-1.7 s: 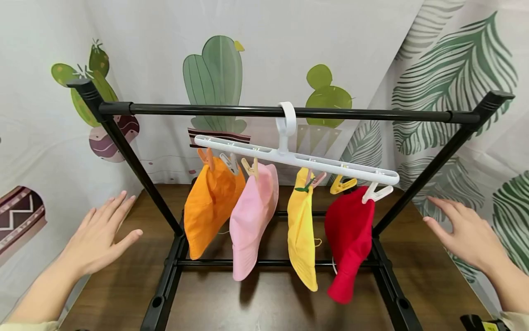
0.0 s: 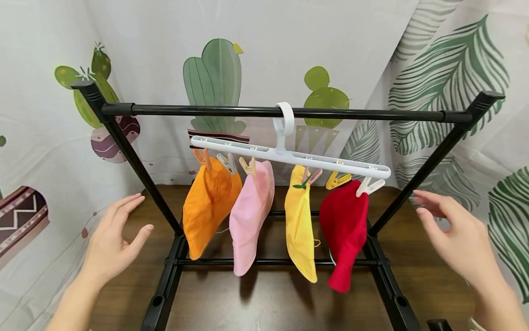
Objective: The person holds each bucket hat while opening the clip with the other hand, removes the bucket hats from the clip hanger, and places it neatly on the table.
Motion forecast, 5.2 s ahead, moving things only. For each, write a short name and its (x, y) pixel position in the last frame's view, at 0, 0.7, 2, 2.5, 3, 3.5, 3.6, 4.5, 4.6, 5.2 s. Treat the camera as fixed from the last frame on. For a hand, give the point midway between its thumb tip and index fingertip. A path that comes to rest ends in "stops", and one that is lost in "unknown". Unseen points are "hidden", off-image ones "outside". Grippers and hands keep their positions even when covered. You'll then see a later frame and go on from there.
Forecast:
orange bucket hat: (208, 202) (208, 202) (208, 202) (207, 212) (207, 213) (206, 214) (206, 215) (205, 226) (205, 227) (205, 239)
left hand: (148, 212) (167, 214) (186, 222) (190, 225) (195, 227) (196, 227) (196, 228) (197, 242) (197, 242) (200, 246)
right hand: (422, 202) (395, 210) (301, 199) (271, 199) (246, 198) (232, 195) (229, 196) (209, 191) (208, 190) (201, 182)

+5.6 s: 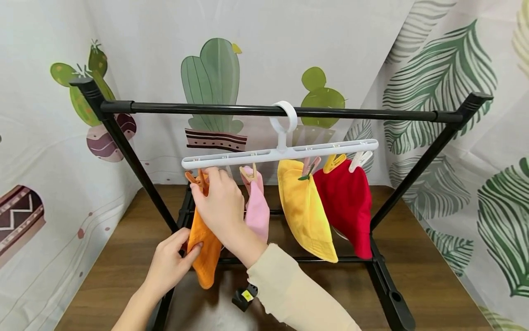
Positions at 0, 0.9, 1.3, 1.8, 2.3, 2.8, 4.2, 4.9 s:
orange bucket hat: (205, 244) (216, 257) (219, 259) (212, 250) (205, 247) (191, 250) (137, 245) (110, 255)
left hand: (201, 245) (212, 249) (215, 246) (206, 245) (196, 241) (174, 246) (110, 237) (70, 246)

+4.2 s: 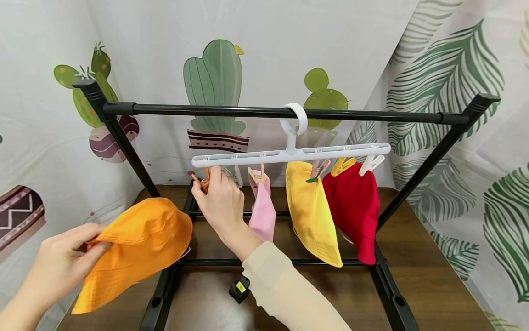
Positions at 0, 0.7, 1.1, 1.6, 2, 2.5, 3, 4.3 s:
orange bucket hat: (139, 246) (111, 255) (99, 254) (102, 245) (113, 231) (125, 213) (145, 216) (158, 208)
left hand: (111, 239) (72, 248) (60, 248) (72, 234) (82, 221) (100, 205) (138, 213) (154, 231)

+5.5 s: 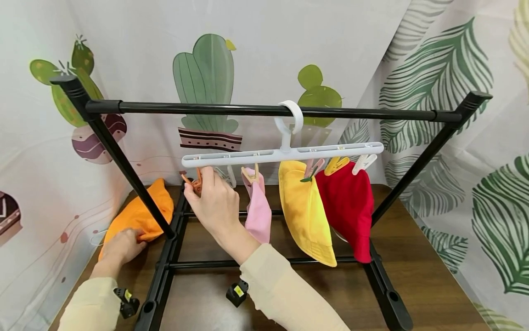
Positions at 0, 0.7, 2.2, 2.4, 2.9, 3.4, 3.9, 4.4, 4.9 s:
left hand: (145, 242) (144, 236) (146, 230) (149, 229) (155, 228) (159, 226) (168, 223) (182, 221) (198, 217)
right hand: (196, 176) (196, 177) (197, 173) (198, 172) (196, 171) (193, 173) (201, 176) (229, 174) (250, 173)

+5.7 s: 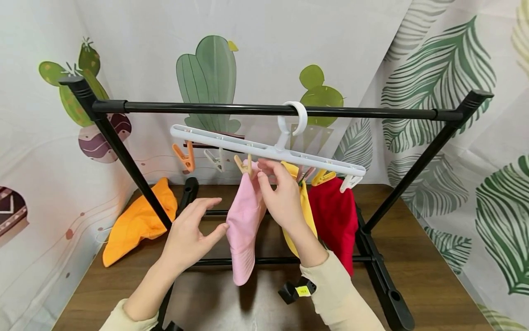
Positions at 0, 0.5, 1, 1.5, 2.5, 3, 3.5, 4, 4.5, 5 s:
pink bucket hat: (244, 223) (243, 221) (242, 221) (238, 222) (238, 224) (239, 224) (238, 226) (238, 227) (236, 229) (229, 235)
left hand: (225, 214) (234, 220) (232, 222) (226, 226) (224, 228) (226, 228) (224, 229) (222, 229) (220, 230) (213, 235)
right hand: (261, 167) (261, 163) (256, 161) (249, 163) (242, 159) (242, 160) (242, 161) (245, 163) stops

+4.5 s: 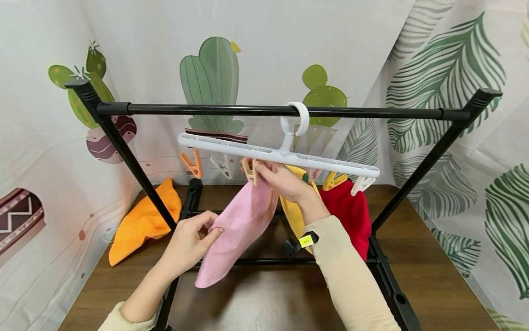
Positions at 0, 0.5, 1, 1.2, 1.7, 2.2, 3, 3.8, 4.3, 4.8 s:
pink bucket hat: (238, 229) (231, 235) (222, 236) (219, 236) (211, 236) (194, 239) (162, 245) (124, 251) (102, 255) (83, 259)
left hand: (223, 230) (216, 235) (207, 235) (205, 235) (196, 234) (177, 235) (145, 237) (93, 244) (51, 253) (35, 260)

